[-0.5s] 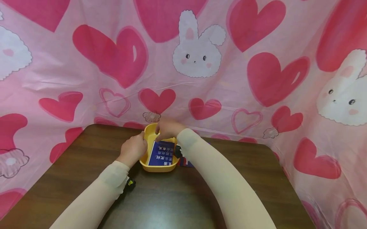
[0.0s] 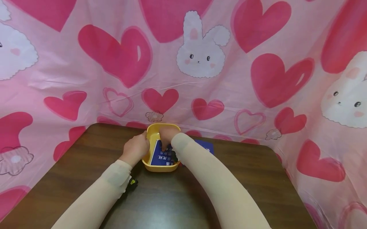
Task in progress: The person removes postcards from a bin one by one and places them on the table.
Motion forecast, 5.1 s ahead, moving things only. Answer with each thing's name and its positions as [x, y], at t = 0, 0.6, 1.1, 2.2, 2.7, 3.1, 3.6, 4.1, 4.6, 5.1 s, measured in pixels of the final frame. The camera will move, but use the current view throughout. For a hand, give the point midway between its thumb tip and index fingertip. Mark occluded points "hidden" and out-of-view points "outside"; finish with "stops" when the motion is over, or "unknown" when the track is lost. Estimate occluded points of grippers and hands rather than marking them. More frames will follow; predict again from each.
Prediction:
blue postcard with four lines of white text: [164, 154] [162, 152] [163, 149] [201, 137] [215, 140] [217, 148] [216, 153] [211, 154] [212, 155] [208, 151]
right hand: [161, 147] [160, 145] [160, 134] [201, 122] [213, 126] [213, 135] [210, 142] [209, 144] [208, 144] [204, 139]

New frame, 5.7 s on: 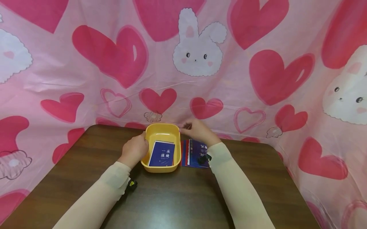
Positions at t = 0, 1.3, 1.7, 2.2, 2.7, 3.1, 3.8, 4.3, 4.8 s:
blue postcard with four small white characters: [162, 154] [161, 154] [160, 149] [168, 140] [192, 139] [204, 145] [209, 147] [208, 150] [204, 151]
right hand: [179, 132] [161, 148] [159, 140] [169, 126] [194, 125] [204, 132] [208, 136] [206, 138] [206, 141]

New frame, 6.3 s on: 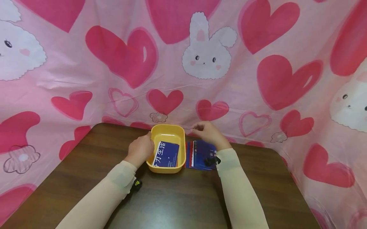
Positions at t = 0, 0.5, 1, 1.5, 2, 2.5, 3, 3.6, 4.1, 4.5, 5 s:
blue postcard with large white characters: [166, 155] [166, 155] [166, 155] [165, 154] [165, 149] [179, 138] [207, 139] [216, 151] [215, 153] [212, 156] [212, 155]
right hand: [190, 132] [162, 139] [164, 148] [163, 148] [164, 137] [183, 125] [207, 123] [213, 138] [212, 143] [211, 145] [210, 146]

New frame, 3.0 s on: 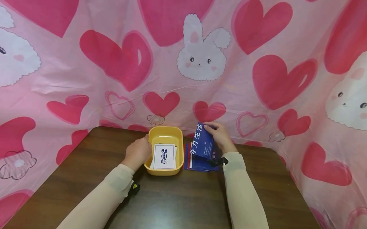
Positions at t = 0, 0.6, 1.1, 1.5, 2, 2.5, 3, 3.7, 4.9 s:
blue postcard with large white characters: [203, 141] [213, 152] [211, 155] [208, 157] [207, 157] [208, 158] [204, 158] stops
right hand: [204, 124] [211, 139] [210, 144] [209, 146] [208, 147] [209, 144] [208, 134] [176, 134] [166, 151]

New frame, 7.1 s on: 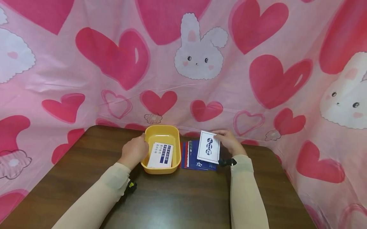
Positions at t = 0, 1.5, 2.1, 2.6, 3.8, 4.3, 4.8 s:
white postcard with blue circles and border: [209, 147] [210, 156] stops
right hand: [213, 135] [213, 147] [215, 147] [209, 141] [159, 139] [159, 149] [160, 147]

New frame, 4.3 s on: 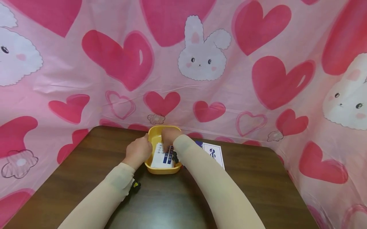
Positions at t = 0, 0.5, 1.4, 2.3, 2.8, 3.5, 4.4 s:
white postcard with two blue text bars: [163, 156] [164, 154] [174, 137] [211, 139] [220, 148] [218, 156] [214, 157]
right hand: [163, 150] [163, 147] [176, 124] [211, 125] [221, 136] [216, 146] [215, 146]

